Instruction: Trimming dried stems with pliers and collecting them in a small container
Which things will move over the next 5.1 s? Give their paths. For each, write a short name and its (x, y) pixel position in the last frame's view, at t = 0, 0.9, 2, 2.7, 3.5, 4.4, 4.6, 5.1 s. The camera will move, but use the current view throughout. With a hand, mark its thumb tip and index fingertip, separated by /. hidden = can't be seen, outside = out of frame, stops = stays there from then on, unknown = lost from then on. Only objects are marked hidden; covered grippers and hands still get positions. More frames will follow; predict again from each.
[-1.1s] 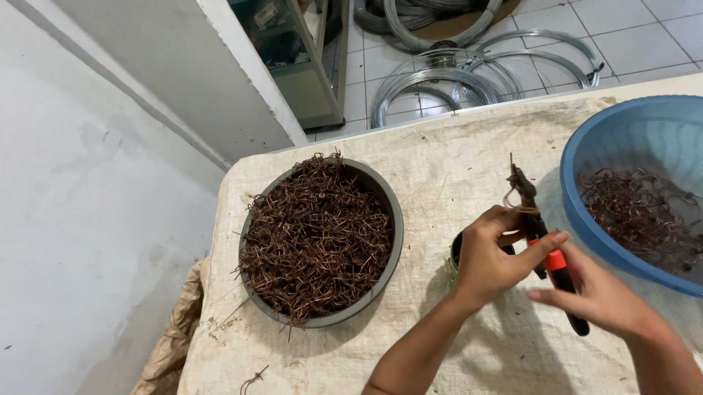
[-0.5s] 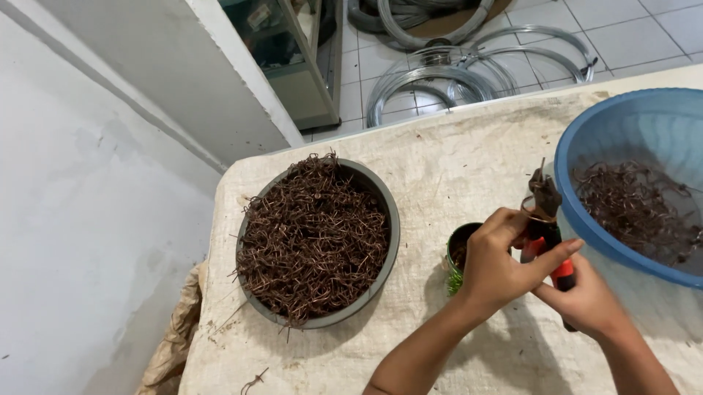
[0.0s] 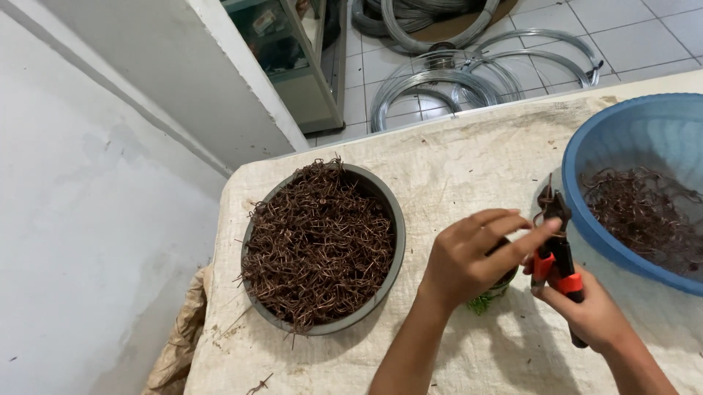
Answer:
black pliers with red-orange grips: (557, 261) (553, 276) (549, 274) (521, 250) (547, 252) (554, 232) (553, 231) (557, 234)
curved brown wiry stem: (545, 214) (554, 235) (562, 242) (502, 201) hidden hidden hidden hidden
left hand: (533, 234)/(543, 222) (550, 236)/(548, 231) (554, 237)/(555, 233) (507, 206)/(502, 205) (702, 187)/outside (350, 232)/(348, 223) (346, 231)/(342, 234) (334, 214)/(327, 210)
right hand: (534, 287)/(532, 272) (536, 302)/(530, 276) (528, 281)/(537, 287) (517, 276)/(521, 270) (539, 248)/(543, 268) (541, 256)/(533, 261) (539, 256)/(531, 260) (543, 257)/(533, 266)

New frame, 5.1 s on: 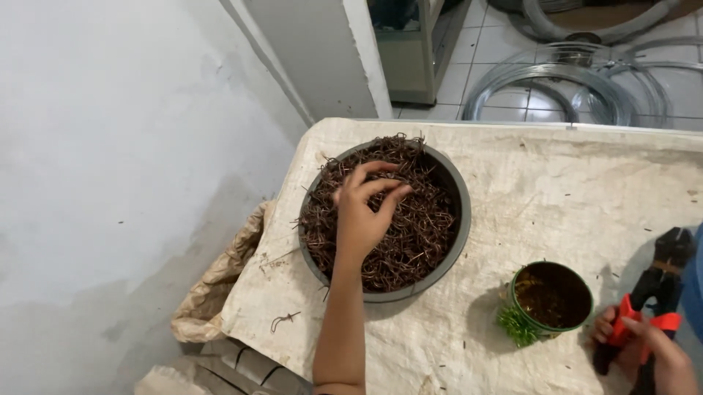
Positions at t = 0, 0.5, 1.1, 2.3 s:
black pliers with red-orange grips: (657, 295) (666, 310) (630, 335) (621, 340)
knotted brown wiry stem: (403, 182) (524, 233) (623, 271) (624, 281)
left hand: (406, 191)/(401, 184) (507, 244)/(508, 237) (611, 279)/(615, 273) (620, 286)/(624, 281)
right hand: (626, 314)/(608, 318) (621, 329)/(616, 321) (604, 366)/(612, 357) (587, 356)/(610, 354)

